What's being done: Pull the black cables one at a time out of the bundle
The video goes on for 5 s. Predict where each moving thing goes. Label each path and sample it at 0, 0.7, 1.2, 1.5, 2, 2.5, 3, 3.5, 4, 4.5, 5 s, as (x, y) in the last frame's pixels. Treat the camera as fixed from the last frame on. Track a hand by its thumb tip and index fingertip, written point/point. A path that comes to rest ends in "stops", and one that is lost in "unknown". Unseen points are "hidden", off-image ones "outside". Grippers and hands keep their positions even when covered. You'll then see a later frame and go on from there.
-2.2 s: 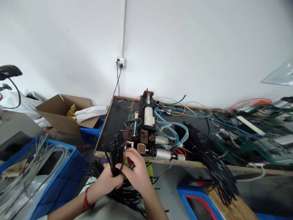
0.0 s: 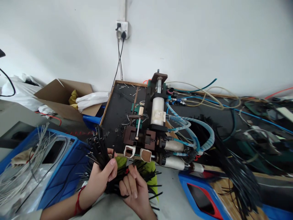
bundle of black cables: (102, 156) (100, 157) (102, 164) (117, 173) (110, 160) (106, 156) (108, 158) stops
single black cable: (134, 163) (134, 162) (136, 178) hidden hidden hidden hidden hidden hidden hidden hidden
single black cable: hidden hidden hidden hidden (136, 168) (137, 167) (137, 161) (134, 159) (127, 172) (136, 163) (137, 162)
left hand: (114, 156)/(113, 154) (113, 155)/(112, 155) (117, 163)/(114, 168) (133, 176)/(128, 179) (124, 159)/(127, 163) (120, 152)/(123, 150) (123, 156)/(123, 162) (124, 154)/(124, 162) (125, 156)/(122, 162) (123, 156)/(123, 158) (125, 156)/(124, 161)
right hand: (135, 166)/(134, 179) (136, 165)/(134, 178) (135, 181)/(135, 198) (159, 186)/(160, 199) (137, 170)/(133, 184) (137, 172)/(131, 185) (139, 162)/(138, 171) (140, 159)/(138, 167) (129, 176)/(120, 191) (136, 169)/(135, 177) (137, 168)/(137, 176)

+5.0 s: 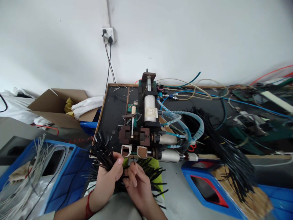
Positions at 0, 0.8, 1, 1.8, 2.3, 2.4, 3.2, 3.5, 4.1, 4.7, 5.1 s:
bundle of black cables: (106, 159) (105, 161) (104, 159) (88, 158) (110, 168) (112, 168) (95, 160) (98, 158) (99, 158) (98, 157) (103, 161)
single black cable: (134, 160) (132, 161) (131, 162) (151, 188) hidden hidden hidden hidden hidden hidden hidden
single black cable: hidden hidden hidden hidden (123, 169) (121, 166) (122, 174) (133, 167) (130, 162) (130, 162) (132, 165)
left hand: (121, 156)/(121, 161) (121, 158)/(120, 162) (116, 160)/(118, 160) (101, 154)/(102, 155) (120, 172)/(120, 177) (123, 173)/(123, 178) (115, 155)/(112, 162) (113, 153)/(116, 152) (116, 155)/(117, 162) (110, 156)/(109, 160) (116, 161)/(114, 172)
right hand: (134, 165)/(135, 174) (132, 165)/(133, 173) (132, 164)/(128, 174) (152, 184)/(149, 191) (125, 172)/(122, 172) (119, 169)/(118, 173) (124, 178)/(121, 191) (134, 171)/(132, 184) (132, 163)/(129, 173) (132, 163)/(128, 172) (131, 168)/(125, 172)

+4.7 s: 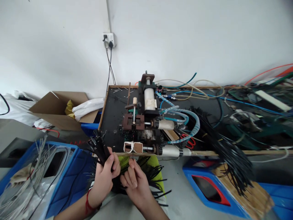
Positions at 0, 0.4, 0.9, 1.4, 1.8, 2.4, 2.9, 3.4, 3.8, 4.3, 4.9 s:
bundle of black cables: (102, 153) (107, 157) (112, 161) (106, 157) (107, 159) (103, 155) (108, 154) (109, 151) (107, 152) (107, 158) (106, 159)
single black cable: hidden hidden hidden (145, 164) (128, 165) (135, 159) (136, 159) (135, 158) (133, 159) (147, 180) hidden
single black cable: hidden hidden hidden hidden hidden hidden hidden hidden hidden (120, 153) (133, 159)
left hand: (114, 152)/(113, 156) (119, 156)/(117, 168) (124, 162)/(124, 175) (118, 156)/(122, 167) (123, 157)/(123, 156) (116, 151)/(116, 149) (120, 151)/(120, 150) (119, 151)/(120, 151) (117, 152)/(116, 161) (118, 157)/(119, 164) (121, 158)/(123, 169)
right hand: (134, 159)/(131, 168) (134, 163)/(128, 168) (149, 186)/(152, 201) (148, 164)/(142, 163) (128, 168)/(126, 172) (136, 162)/(135, 170) (137, 161)/(138, 171) (136, 160)/(137, 170) (135, 160)/(133, 169) (144, 182)/(148, 195) (132, 159)/(127, 164)

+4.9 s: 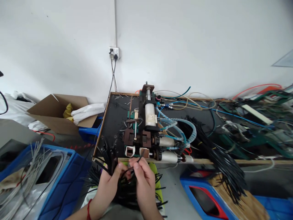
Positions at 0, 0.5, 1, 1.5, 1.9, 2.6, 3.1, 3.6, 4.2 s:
bundle of black cables: (110, 162) (111, 160) (109, 156) (111, 154) (113, 153) (108, 158) (116, 164) (111, 162) (108, 152)
single black cable: (136, 163) (129, 171) (137, 164) (138, 159) (137, 158) (136, 164) hidden hidden hidden
single black cable: hidden hidden hidden hidden hidden hidden (128, 159) (131, 164) (141, 166)
left hand: (124, 161)/(125, 173) (128, 161)/(127, 160) (120, 153)/(122, 148) (123, 153)/(123, 154) (123, 153)/(123, 153) (119, 157)/(120, 172) (128, 165)/(127, 173) (124, 160)/(125, 163) (122, 150)/(122, 152)
right hand: (135, 162)/(130, 168) (128, 174)/(124, 184) (139, 168)/(135, 181) (139, 160)/(137, 170) (138, 159)/(136, 169) (136, 169)/(131, 174) (138, 168)/(135, 168) (132, 165)/(130, 168) (141, 167)/(141, 181)

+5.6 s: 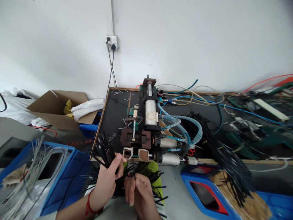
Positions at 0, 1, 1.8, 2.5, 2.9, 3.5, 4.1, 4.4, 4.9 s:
bundle of black cables: (107, 156) (107, 157) (107, 165) (103, 165) (102, 159) (106, 155) (106, 154) (105, 155) (108, 166)
single black cable: (136, 173) (134, 164) (138, 193) hidden hidden hidden hidden hidden hidden
single black cable: hidden hidden hidden (139, 168) (123, 175) (135, 161) (134, 159) (133, 159) (140, 184)
left hand: (120, 152)/(121, 164) (118, 154)/(120, 157) (121, 164)/(118, 165) (118, 165)/(122, 174) (118, 159)/(116, 165) (119, 152)/(119, 158) (117, 153)/(118, 154) (117, 155)/(115, 165) (120, 163)/(120, 170)
right hand: (136, 176)/(130, 192) (136, 165)/(134, 175) (137, 192)/(136, 204) (136, 170)/(131, 175) (123, 179)/(122, 192) (137, 162)/(136, 175) (136, 160)/(135, 172) (135, 161)/(131, 171) (139, 180)/(142, 195)

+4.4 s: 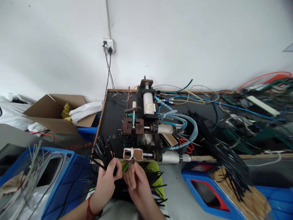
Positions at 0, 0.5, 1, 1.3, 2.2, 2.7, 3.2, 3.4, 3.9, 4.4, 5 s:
bundle of black cables: (106, 157) (109, 168) (113, 173) (107, 165) (106, 159) (105, 160) (102, 168) (105, 168) (111, 176) (103, 162) (105, 160)
single black cable: (133, 159) (141, 185) hidden hidden hidden hidden hidden hidden hidden hidden hidden
single black cable: hidden (123, 160) (143, 166) (128, 173) (134, 162) (134, 162) (134, 168) (141, 192) hidden hidden hidden
single black cable: hidden hidden hidden hidden hidden hidden (118, 159) (119, 159) (139, 172) (125, 173) (133, 163)
left hand: (117, 156)/(116, 167) (121, 165)/(121, 171) (127, 168)/(128, 170) (123, 160)/(120, 169) (121, 156)/(120, 162) (113, 161)/(116, 162) (116, 166)/(114, 170) (117, 167)/(116, 172) (125, 172)/(126, 181) (121, 161)/(122, 160) (120, 158)/(121, 160)
right hand: (136, 161)/(132, 173) (140, 181)/(144, 196) (141, 169)/(135, 176) (129, 177)/(126, 183) (135, 163)/(134, 173) (134, 163)/(131, 172) (133, 173)/(129, 179) (140, 190)/(143, 202) (137, 171)/(131, 179) (127, 176)/(124, 187) (133, 166)/(131, 173)

